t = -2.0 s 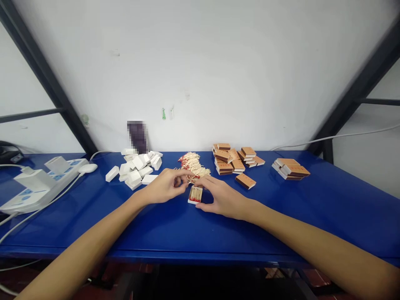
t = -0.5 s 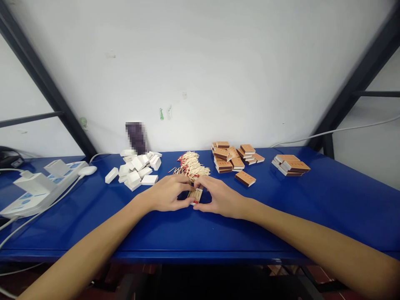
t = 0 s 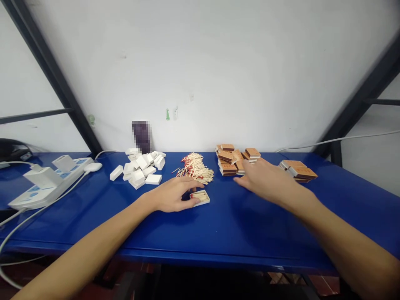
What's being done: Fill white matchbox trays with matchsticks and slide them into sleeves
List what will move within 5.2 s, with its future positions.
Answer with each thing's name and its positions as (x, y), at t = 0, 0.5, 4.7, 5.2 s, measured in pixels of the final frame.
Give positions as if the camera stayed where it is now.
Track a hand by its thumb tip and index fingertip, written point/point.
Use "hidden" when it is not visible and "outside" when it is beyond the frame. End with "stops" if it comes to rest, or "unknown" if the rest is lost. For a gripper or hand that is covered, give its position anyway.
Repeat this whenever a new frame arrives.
brown matchbox sleeve: (239, 189) (227, 197) (306, 184) (306, 184)
right hand: (235, 177)/(243, 176) (235, 202)/(235, 195) unknown

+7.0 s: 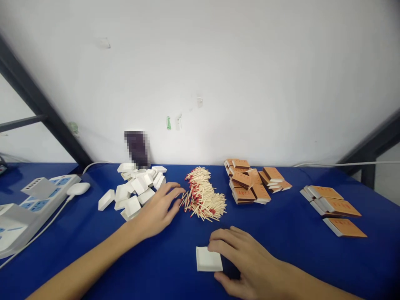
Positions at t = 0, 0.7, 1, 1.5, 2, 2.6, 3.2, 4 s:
empty white matchbox tray: (209, 259) (210, 255) (216, 262) (216, 282) stops
small bunch of red-tipped matchsticks: hidden (180, 199) (180, 215) (215, 239) (214, 244) (211, 248) (214, 248) (216, 248)
left hand: (180, 203)/(187, 196) (178, 210)/(185, 205) (174, 230)/(182, 220) (208, 252)/(221, 258) (196, 238)/(204, 238) (198, 240)/(199, 241) (196, 244)/(201, 246) (203, 244)/(203, 245)
right hand: (220, 277)/(208, 256) (222, 273)/(211, 259) (228, 283)/(216, 264) outside/(222, 274) (227, 249)/(221, 245) (227, 255)/(220, 253) (228, 256)/(225, 257) (227, 252)/(220, 249)

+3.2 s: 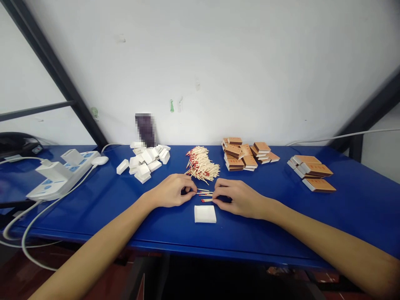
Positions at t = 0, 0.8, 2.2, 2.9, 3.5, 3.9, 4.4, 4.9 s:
left hand: (191, 193)/(196, 196) (197, 193)/(197, 195) (186, 177)/(189, 177) (191, 175)/(185, 171) (188, 173)/(186, 173) (188, 171)/(186, 173) (185, 172)/(184, 174) (183, 170)/(182, 172)
right hand: (216, 200)/(214, 202) (215, 197)/(210, 198) (216, 190)/(209, 188) (210, 189)/(207, 189) (208, 189)/(207, 192) (210, 189)/(210, 191) (205, 188)/(203, 188) (207, 189)/(207, 191)

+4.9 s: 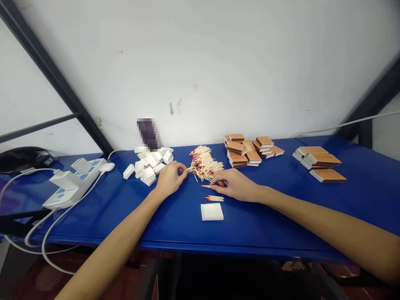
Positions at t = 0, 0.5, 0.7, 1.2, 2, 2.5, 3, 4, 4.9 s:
red-tipped matchstick: (189, 168) (188, 165) (188, 165) (185, 165) (202, 178) (209, 179) (210, 179) (214, 190) hidden
left hand: (187, 170)/(186, 173) (186, 168)/(185, 170) (187, 166)/(186, 169) (186, 166)/(185, 167) (199, 177)/(203, 178) (203, 178)/(208, 178) (206, 179)/(210, 179) (204, 195)/(207, 188) (206, 195)/(210, 194)
right hand: (212, 187)/(212, 189) (216, 186)/(217, 189) (216, 186)/(217, 189) (217, 186)/(217, 188) (219, 190)/(217, 191) (211, 182)/(208, 180) (209, 182)/(206, 180) (217, 196)/(214, 193) (219, 192)/(212, 194)

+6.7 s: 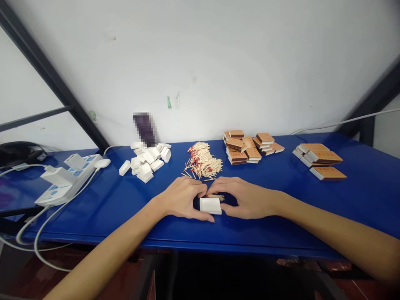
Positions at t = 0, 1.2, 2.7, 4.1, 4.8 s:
left hand: (216, 224)/(198, 200) (183, 175)/(188, 169) (191, 178)/(196, 176) (198, 186)/(207, 186) (201, 184)/(207, 184)
right hand: (222, 207)/(209, 200) (216, 183)/(211, 186) (213, 184)/(214, 188) (213, 184)/(215, 187) (218, 182)/(217, 185)

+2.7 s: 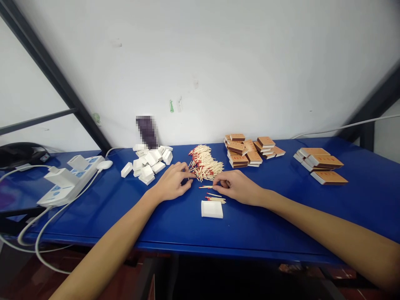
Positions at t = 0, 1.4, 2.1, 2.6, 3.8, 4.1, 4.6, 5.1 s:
left hand: (193, 181)/(197, 178) (200, 188)/(208, 189) (203, 187)/(208, 187) (203, 186)/(209, 186) (196, 180)/(196, 181) (195, 185)/(199, 184) (200, 187)/(205, 188) (198, 191)/(210, 195)

